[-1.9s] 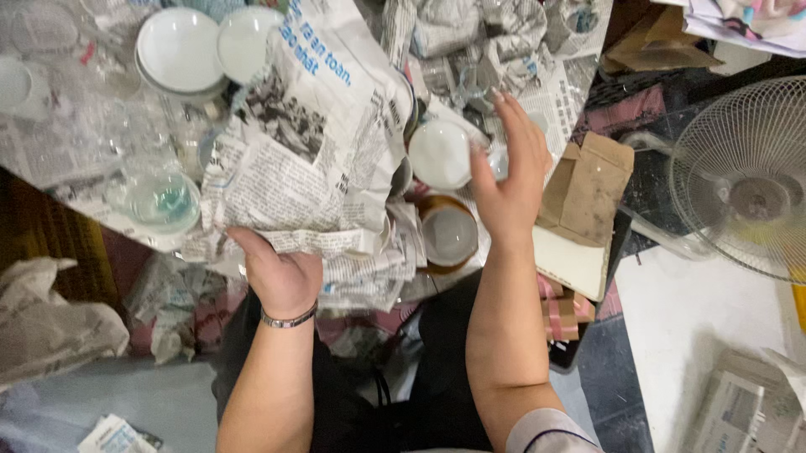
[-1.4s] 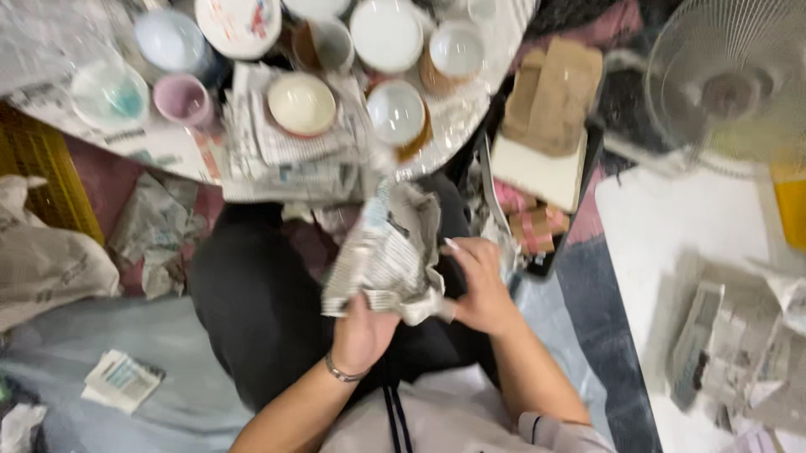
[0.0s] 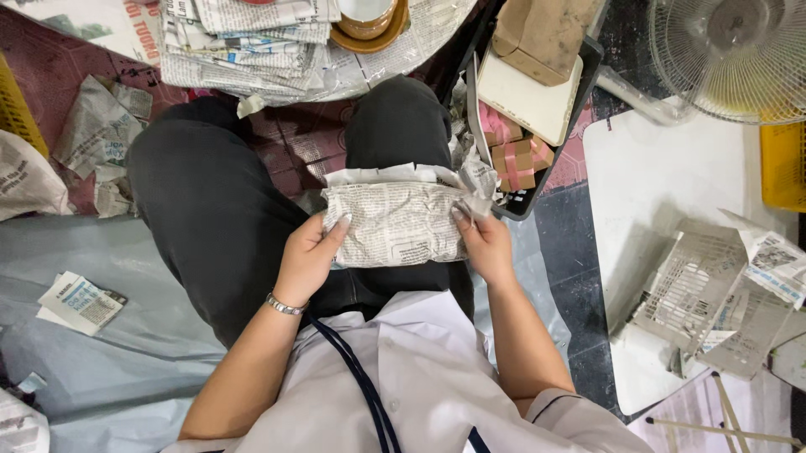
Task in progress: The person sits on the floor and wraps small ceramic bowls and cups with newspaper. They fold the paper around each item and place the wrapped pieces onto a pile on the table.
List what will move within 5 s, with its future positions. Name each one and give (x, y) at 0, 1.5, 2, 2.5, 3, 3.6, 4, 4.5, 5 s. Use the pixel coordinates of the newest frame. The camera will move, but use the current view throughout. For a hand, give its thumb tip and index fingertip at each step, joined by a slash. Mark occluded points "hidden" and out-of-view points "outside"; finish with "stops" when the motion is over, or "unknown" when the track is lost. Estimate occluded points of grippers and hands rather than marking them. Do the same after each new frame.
newspaper sheet with red headline: (401, 219) (387, 207) (397, 201) (402, 200) (392, 205) (414, 193) (418, 226) (410, 215) (401, 188)
left hand: (345, 226)/(352, 219) (428, 239)/(432, 201) (432, 242)/(434, 186) (426, 254)/(431, 185) (427, 262)/(420, 181) (404, 279)/(432, 233) (383, 257)/(430, 229) (394, 262)/(418, 242) (370, 187)/(371, 188)
right hand: (459, 217)/(460, 204) (457, 191)/(453, 187) (462, 187)/(467, 183) (495, 189)/(507, 167) (429, 176)/(438, 136) (475, 226)/(479, 219) (502, 230)/(511, 208) (449, 246)/(440, 228) (438, 185)/(448, 174)

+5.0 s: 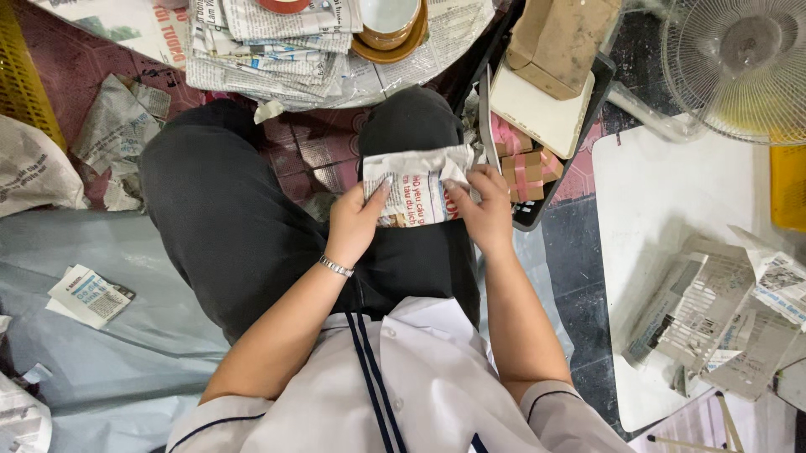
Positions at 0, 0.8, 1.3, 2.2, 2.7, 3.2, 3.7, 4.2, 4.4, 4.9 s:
newspaper sheet with red headline: (416, 189) (415, 181) (344, 144) (196, 16) (256, 11) (273, 69) (264, 57) (251, 57) (263, 62) outside
red bowl with cream interior: (285, 4) (285, 4) (285, 4) outside stops
left hand: (386, 185)/(386, 187) (441, 230)/(430, 176) (324, 163)/(331, 154) (201, 54)/(176, 24) (252, 52)/(247, 28) (283, 110)/(278, 70) (238, 91)/(267, 69) (262, 103)/(264, 59) (273, 109)/(276, 82) (192, 34)/(189, 2)
right hand: (452, 187)/(462, 178) (455, 178)/(470, 162) (420, 161)/(442, 113) (306, 35)/(295, 11) outside (323, 107)/(314, 84) (312, 95)/(302, 81) (311, 106)/(312, 109) (325, 99)/(334, 109) (302, 51)/(290, 10)

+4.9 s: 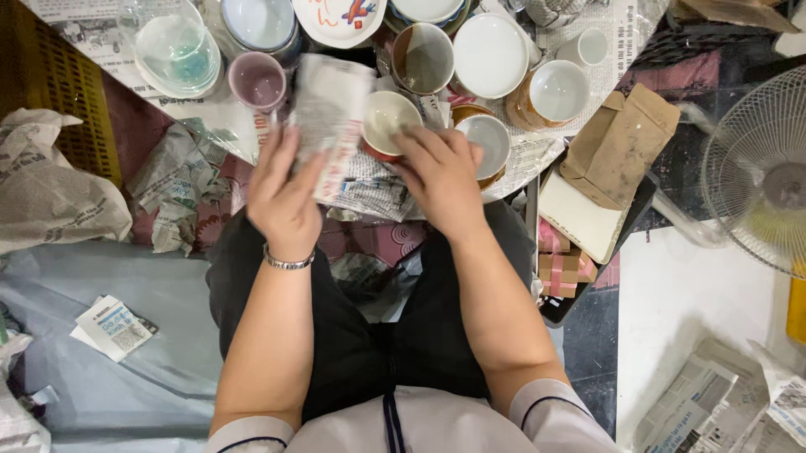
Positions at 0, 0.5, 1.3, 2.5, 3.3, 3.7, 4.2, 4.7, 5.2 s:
newspaper sheet with red headline: (327, 126) (372, 136) (368, 161) (414, 161) stops
red bowl with cream interior: (390, 123) (466, 110) (379, 123) (389, 115) (391, 126) stops
newspaper sheet with blue headline: (510, 19) (510, 19) (510, 19) (510, 19) (510, 19) (505, 30) (559, 49) (426, 236) (409, 208)
left hand: (312, 160)/(320, 142) (335, 160)/(364, 153) (338, 158)/(333, 121) (387, 174)/(381, 139) (460, 251)/(461, 242) (461, 252)/(463, 242) (459, 263)/(465, 250) (419, 262)/(415, 210) (420, 231)/(399, 173)
right hand: (400, 173)/(399, 141) (451, 155)/(464, 145) (389, 170)/(373, 146) (399, 174)/(399, 140) (546, 64)/(546, 38) (542, 71)/(535, 61) (580, 72)/(598, 31) (476, 253)/(454, 239) (399, 243)/(427, 173)

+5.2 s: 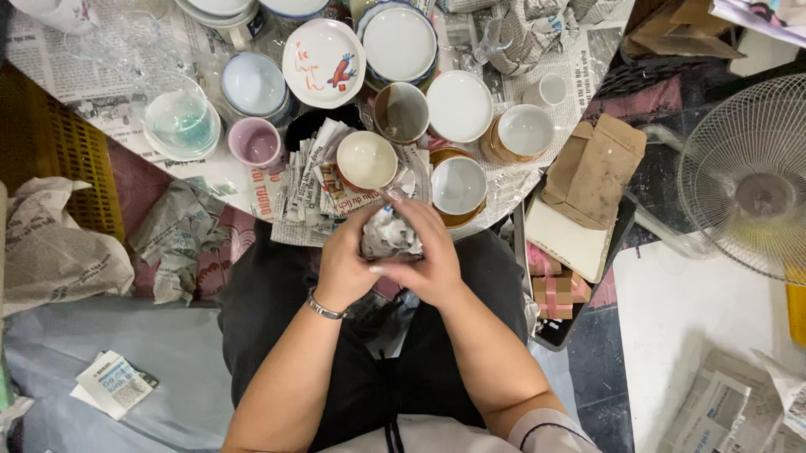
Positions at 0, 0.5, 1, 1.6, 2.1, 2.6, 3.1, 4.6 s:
newspaper sheet with blue headline: (390, 234) (390, 235) (403, 246) (447, 249) (463, 255) (374, 306) (438, 241) (353, 293)
clear drinking glass: hidden hidden (379, 259) (366, 250) (357, 230) (361, 253) (381, 245) (593, 96)
left hand: (403, 254)/(379, 203) (386, 275)/(377, 209) (365, 266)/(397, 232) (368, 267)/(381, 225) (382, 252)/(374, 220) (394, 250)/(378, 214) (352, 236)/(369, 224) (405, 273)/(407, 247)
right hand: (382, 267)/(402, 200) (409, 219)/(412, 185) (458, 229)/(464, 199) (544, 231)/(565, 213) (529, 243)/(565, 232) (332, 331)/(324, 310) (392, 268)/(401, 245) (584, 116)/(616, 78)

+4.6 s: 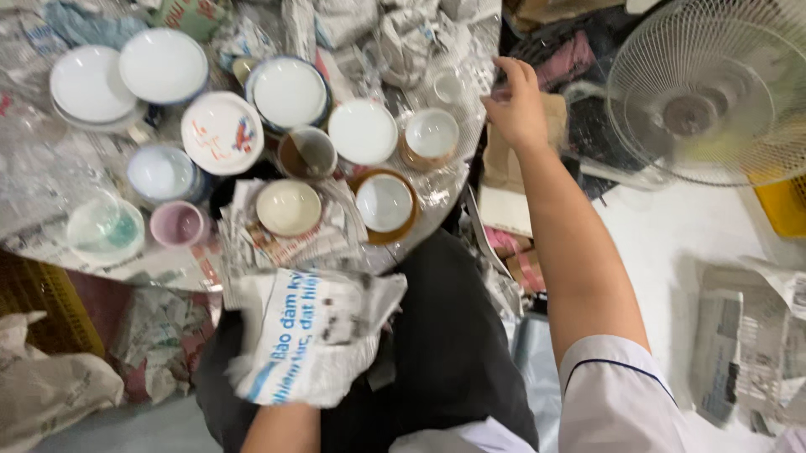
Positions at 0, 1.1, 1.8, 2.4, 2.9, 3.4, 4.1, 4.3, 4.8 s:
newspaper sheet with blue headline: (315, 333) (435, 368) (436, 335) (428, 326) (436, 311) (435, 305) (437, 304) (434, 316) (440, 340)
left hand: (362, 297)/(358, 271) (418, 359)/(421, 341) (415, 354)/(411, 342) (415, 340)/(382, 319) (454, 368)/(442, 313) (452, 363)/(441, 309) (448, 352)/(437, 312) (446, 366)/(448, 335) (444, 396)/(454, 374)
right hand: (486, 100)/(497, 59) (477, 364)/(479, 358) (469, 340)/(475, 311) (458, 319)/(483, 271) (466, 300)/(483, 254) (463, 294)/(477, 255) (475, 336)/(472, 345) (475, 363)/(455, 382) (499, 407)/(484, 391)

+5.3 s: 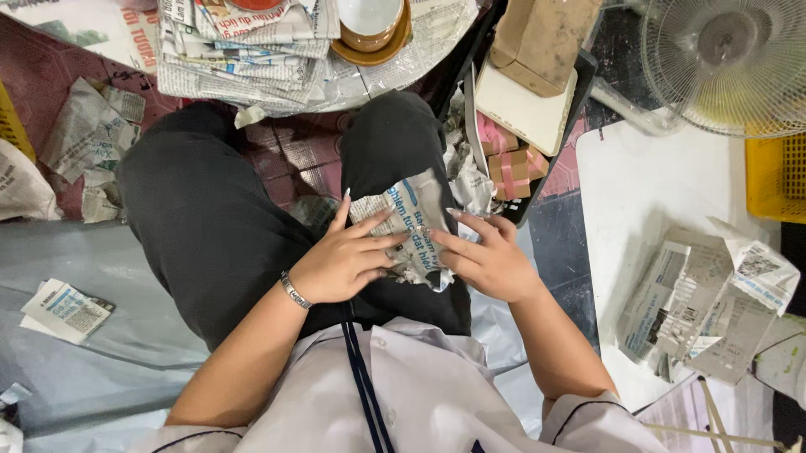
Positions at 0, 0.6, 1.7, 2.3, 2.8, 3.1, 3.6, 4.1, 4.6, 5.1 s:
red bowl with cream interior: (256, 3) (256, 3) (256, 3) outside outside (242, 42) outside outside (260, 4) outside
newspaper sheet with blue headline: (405, 229) (410, 229) (383, 176) (253, 11) outside outside (226, 8) (222, 9) (272, 52) (272, 52)
left hand: (376, 278)/(390, 267) (389, 236)/(374, 245) (341, 183)/(347, 169) (202, 35)/(194, 28) (203, 19)/outside (211, 20)/outside (214, 32)/(196, 24) (223, 43)/(191, 31) (231, 33)/outside (373, 182)/(359, 180)
right hand: (448, 261)/(443, 258) (439, 223)/(452, 236) (434, 149)/(444, 134) (287, 61)/(288, 38) (332, 47)/(340, 39) (257, 72)/(244, 60) (294, 50)/(286, 24) (285, 48)/(274, 21) (286, 61)/(259, 25) outside

